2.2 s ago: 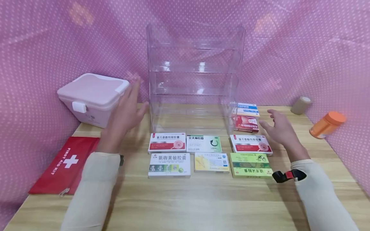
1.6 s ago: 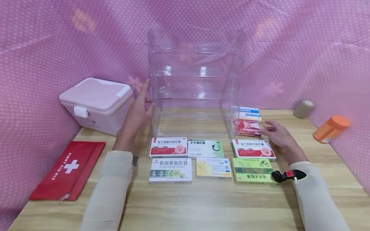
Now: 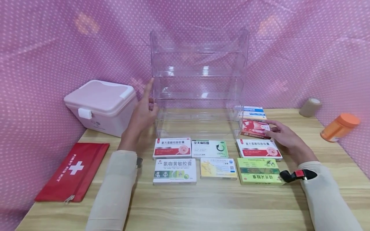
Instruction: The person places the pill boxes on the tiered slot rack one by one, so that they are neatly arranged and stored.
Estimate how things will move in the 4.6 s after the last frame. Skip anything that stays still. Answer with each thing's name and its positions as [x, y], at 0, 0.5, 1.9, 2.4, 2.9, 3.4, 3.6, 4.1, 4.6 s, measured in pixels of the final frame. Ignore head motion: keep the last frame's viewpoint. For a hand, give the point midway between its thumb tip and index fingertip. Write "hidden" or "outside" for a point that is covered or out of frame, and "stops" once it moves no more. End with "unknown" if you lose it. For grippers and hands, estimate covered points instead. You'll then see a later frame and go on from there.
red pill box: [256, 128] [256, 129] [256, 128] [257, 128] [258, 128] [268, 118] [271, 110] [268, 80] [223, 44]
right hand: [262, 125] [262, 127] [264, 127] [265, 127] [265, 128] [275, 118] [280, 110] [280, 84] [236, 43]

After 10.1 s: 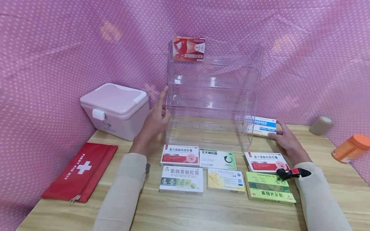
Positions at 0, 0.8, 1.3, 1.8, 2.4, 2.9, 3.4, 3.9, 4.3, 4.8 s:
blue and white pill box: [261, 126] [262, 126] [262, 126] [262, 126] [267, 123] [288, 91] [273, 56] [242, 37] [229, 43] [226, 46]
right hand: [270, 125] [271, 125] [270, 125] [269, 128] [274, 124] [299, 100] [287, 62] [255, 31] [244, 36] [239, 39]

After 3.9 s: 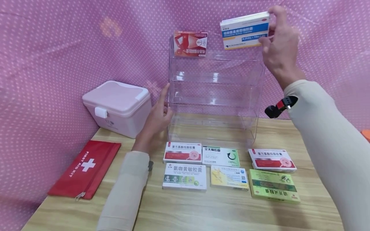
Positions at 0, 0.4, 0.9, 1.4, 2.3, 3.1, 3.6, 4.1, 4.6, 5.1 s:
blue and white pill box: [245, 31] [231, 37] [229, 40] [227, 44] stops
right hand: [260, 24] [248, 30] [243, 33] [242, 39] [267, 60] [276, 142] [277, 153] stops

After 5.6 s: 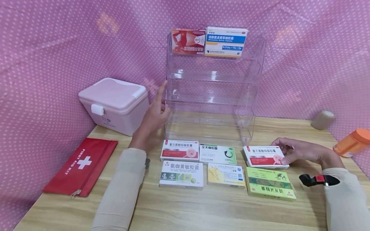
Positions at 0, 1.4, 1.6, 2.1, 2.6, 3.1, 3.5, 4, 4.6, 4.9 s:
white and red pill box: [266, 157] [264, 155] [264, 154] [262, 142] [247, 117] [241, 57] [222, 59] [208, 66] [189, 66] [189, 66]
right hand: [273, 154] [270, 150] [269, 148] [270, 135] [261, 113] [255, 55] [234, 54] [220, 63] [202, 63] [203, 63]

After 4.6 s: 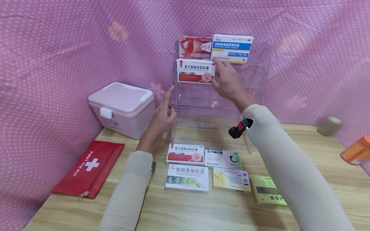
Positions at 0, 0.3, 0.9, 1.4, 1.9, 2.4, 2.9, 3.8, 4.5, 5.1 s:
yellow-green pill box: [268, 191] [268, 191] [268, 191] [268, 191] [268, 191] [268, 191] [283, 193] [279, 186] stops
right hand: [209, 69] [209, 69] [216, 72] [242, 87] [264, 131] [280, 165] [281, 181] stops

